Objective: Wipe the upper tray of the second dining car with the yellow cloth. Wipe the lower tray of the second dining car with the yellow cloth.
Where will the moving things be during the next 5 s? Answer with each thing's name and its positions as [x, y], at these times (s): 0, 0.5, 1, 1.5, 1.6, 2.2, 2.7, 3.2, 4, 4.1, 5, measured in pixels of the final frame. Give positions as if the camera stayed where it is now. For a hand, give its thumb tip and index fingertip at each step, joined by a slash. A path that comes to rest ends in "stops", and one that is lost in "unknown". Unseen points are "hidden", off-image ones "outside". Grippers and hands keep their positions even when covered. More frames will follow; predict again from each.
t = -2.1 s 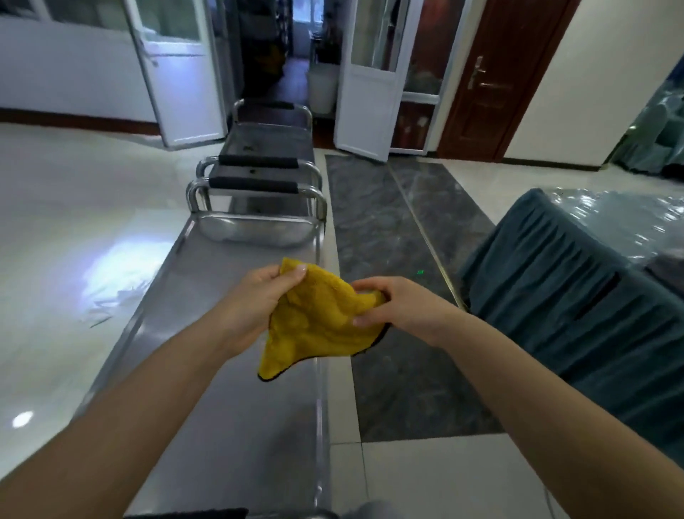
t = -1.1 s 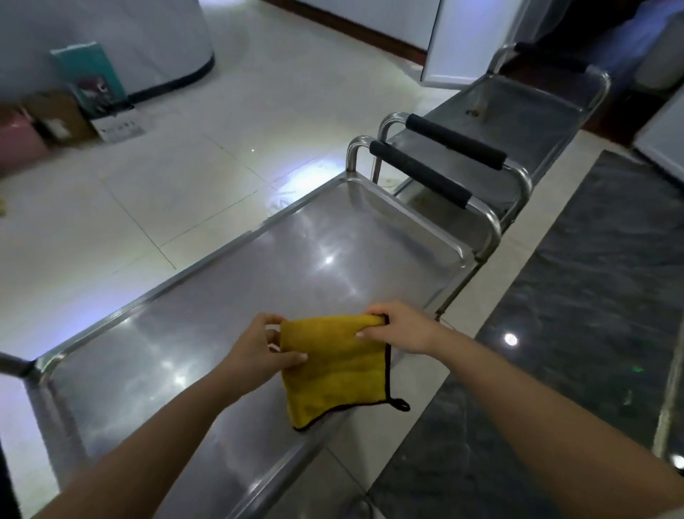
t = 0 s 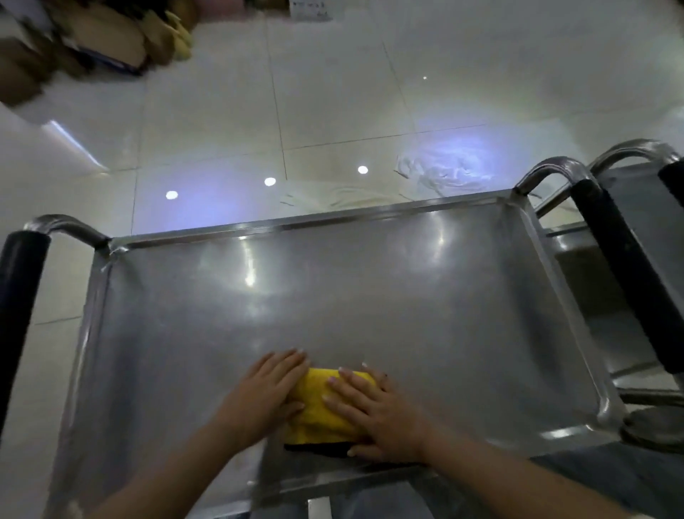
yellow cloth with black trim: [326, 407] [322, 406] outside outside outside [345, 419] [349, 400] [304, 423] [285, 369] [301, 364] [313, 377]
left hand: [303, 413]/[303, 380] [296, 420]/[293, 389] outside outside outside [302, 430]/[302, 406] [291, 439]/[267, 402] [264, 440]/[246, 402] [240, 424]/[218, 404] [242, 424]/[218, 404] [249, 424]/[227, 408]
right hand: [349, 452]/[327, 394] [348, 425]/[324, 411] outside outside outside [355, 434]/[354, 414] [351, 413]/[347, 392] [310, 434]/[300, 416] [288, 379]/[283, 360] [303, 375]/[299, 356] [314, 387]/[310, 368]

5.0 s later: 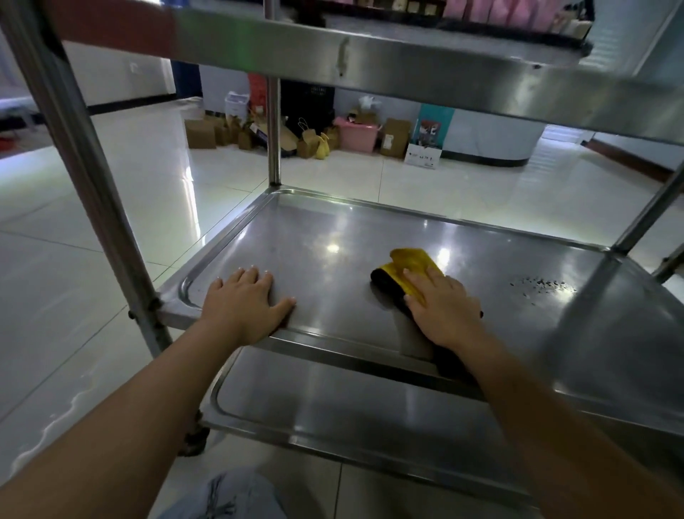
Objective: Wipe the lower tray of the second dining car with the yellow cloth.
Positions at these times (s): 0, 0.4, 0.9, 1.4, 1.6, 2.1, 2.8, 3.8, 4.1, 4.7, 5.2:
yellow cloth with black trim: [409, 278] [409, 299] [356, 298] [370, 305] [421, 311] [503, 316] [450, 274] [539, 313] [619, 301] [502, 272] [475, 256]
left hand: [292, 298]/[266, 280] [337, 300]/[321, 292] [321, 299]/[321, 289] [323, 301]/[321, 287] [335, 296]/[324, 300] [469, 317]/[448, 317] [458, 304]/[437, 299] [501, 326]/[471, 303] [500, 325]/[471, 297] [499, 323]/[466, 289] [482, 315]/[453, 293]
right hand: [406, 293]/[406, 267] [409, 322]/[404, 290] [356, 326]/[340, 300] [371, 332]/[348, 313] [431, 336]/[409, 315] [512, 343]/[507, 301] [453, 292]/[448, 263] [556, 338]/[543, 303] [634, 315]/[625, 285] [505, 292]/[495, 275] [467, 273]/[461, 257]

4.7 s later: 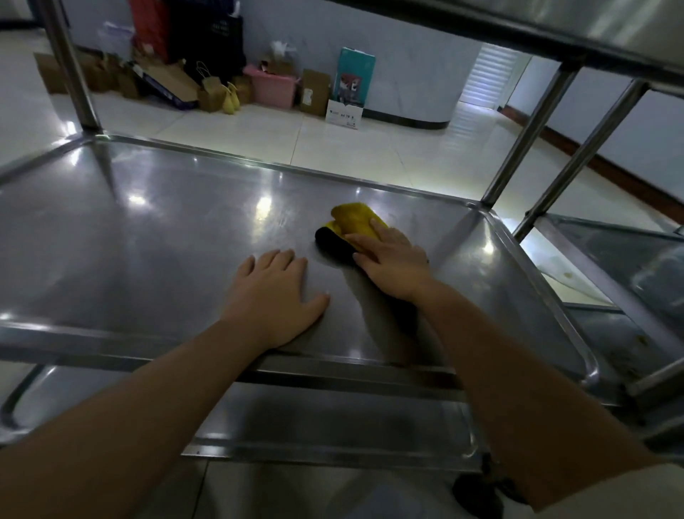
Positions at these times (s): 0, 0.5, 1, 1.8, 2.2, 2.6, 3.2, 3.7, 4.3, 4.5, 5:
yellow cloth with black trim: [353, 231] [327, 214] [446, 241] [495, 302] [401, 284] [413, 270] [310, 304] [246, 430] [233, 404] [214, 387] [208, 359]
left hand: [327, 290]/[304, 253] [311, 282]/[292, 258] [323, 285]/[303, 258] [325, 283]/[308, 261] [325, 279]/[308, 262] [252, 315]/[258, 286] [243, 306]/[247, 289] [107, 383]/[130, 335] [126, 392]/[120, 343] [135, 393]/[108, 357] [136, 396]/[102, 363]
right hand: [353, 254]/[348, 235] [317, 234]/[316, 216] [434, 257]/[435, 240] [488, 331]/[487, 299] [389, 315]/[389, 284] [404, 293]/[404, 269] [311, 350]/[308, 304] [270, 459]/[243, 446] [270, 435]/[236, 414] [227, 397]/[213, 380] [203, 381]/[197, 353]

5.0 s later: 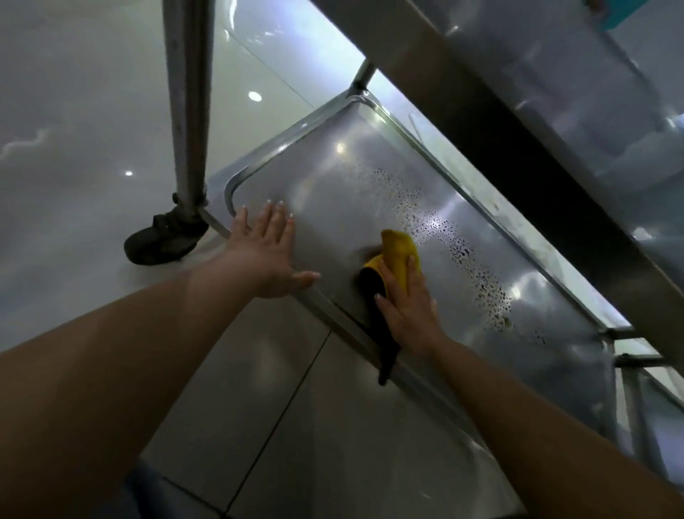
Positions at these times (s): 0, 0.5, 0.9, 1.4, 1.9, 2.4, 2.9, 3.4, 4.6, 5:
yellow cloth with black trim: [391, 273] [394, 267] [351, 221] [397, 238] [351, 211] [385, 227] [384, 239] [478, 298] [590, 408] [502, 342]
left hand: [317, 271]/[290, 208] [327, 279]/[267, 189] [323, 280]/[262, 191] [323, 280]/[264, 193] [326, 282]/[266, 195] [331, 280]/[303, 209] [380, 314]/[354, 235] [404, 298]/[361, 235] [467, 360]/[450, 304] [484, 383]/[463, 313]
right hand: [375, 294]/[381, 258] [386, 295]/[394, 260] [337, 252]/[342, 222] [388, 256]/[393, 229] [345, 236]/[341, 207] [381, 252]/[379, 225] [374, 262]/[372, 234] [470, 319]/[473, 295] [569, 415]/[577, 394] [489, 367]/[491, 339]

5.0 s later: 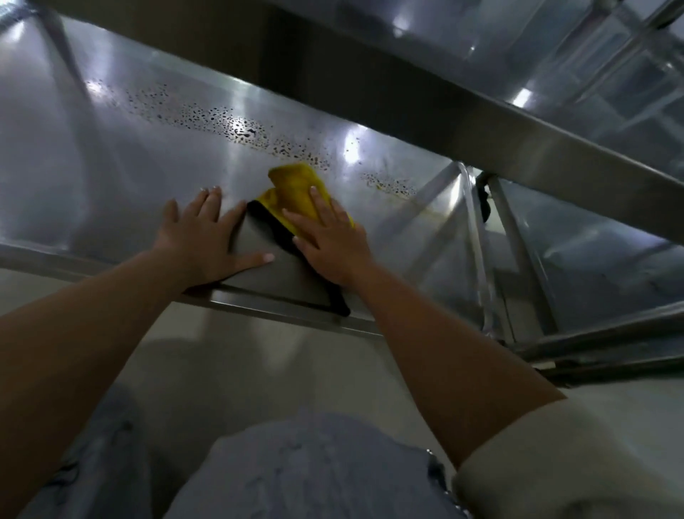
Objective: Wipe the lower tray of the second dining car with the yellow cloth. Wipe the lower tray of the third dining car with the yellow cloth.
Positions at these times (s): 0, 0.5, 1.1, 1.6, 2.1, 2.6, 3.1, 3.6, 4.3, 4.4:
yellow cloth with black trim: [297, 203] [365, 221] outside hidden hidden hidden hidden hidden hidden hidden
left hand: [272, 253]/[243, 195] [259, 253]/[238, 197] outside unknown
right hand: [295, 236]/[288, 207] [361, 259]/[352, 221] outside unknown

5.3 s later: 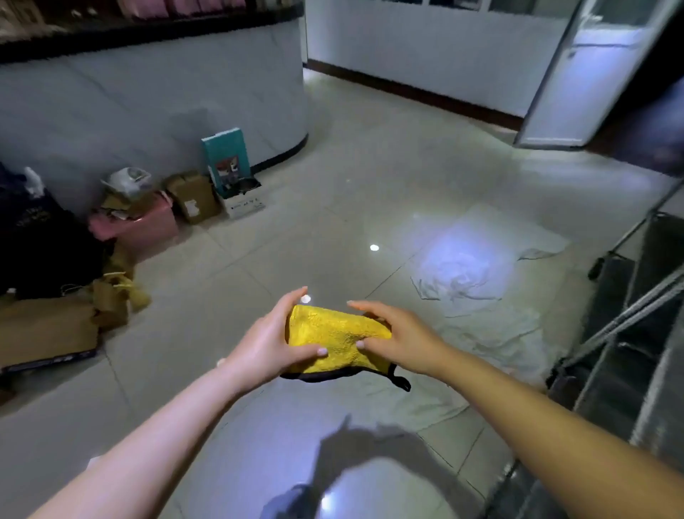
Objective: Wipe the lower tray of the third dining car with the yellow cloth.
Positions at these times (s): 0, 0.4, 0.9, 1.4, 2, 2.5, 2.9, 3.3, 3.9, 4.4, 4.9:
yellow cloth with black trim: [337, 342] [413, 250] [511, 221] [568, 216] [591, 264] [557, 356] [559, 414] [566, 424] [586, 423] [582, 419] [617, 451]
left hand: [328, 349]/[309, 287] [404, 248]/[413, 211] [506, 217]/[520, 198] [568, 214]/[592, 208] [595, 263]/[609, 267] [569, 348]/[579, 355] [565, 398]/[573, 406] [563, 401]/[582, 402] [562, 404]/[584, 399] stops
right hand: [357, 343]/[348, 304] [428, 254]/[426, 231] [526, 226]/[531, 212] [580, 219]/[592, 211] [602, 267]/[615, 265] [558, 370]/[570, 366] [556, 426]/[568, 431] [553, 415]/[568, 428] [571, 414]/[592, 420] [566, 412]/[584, 415] [607, 438]/[628, 451]

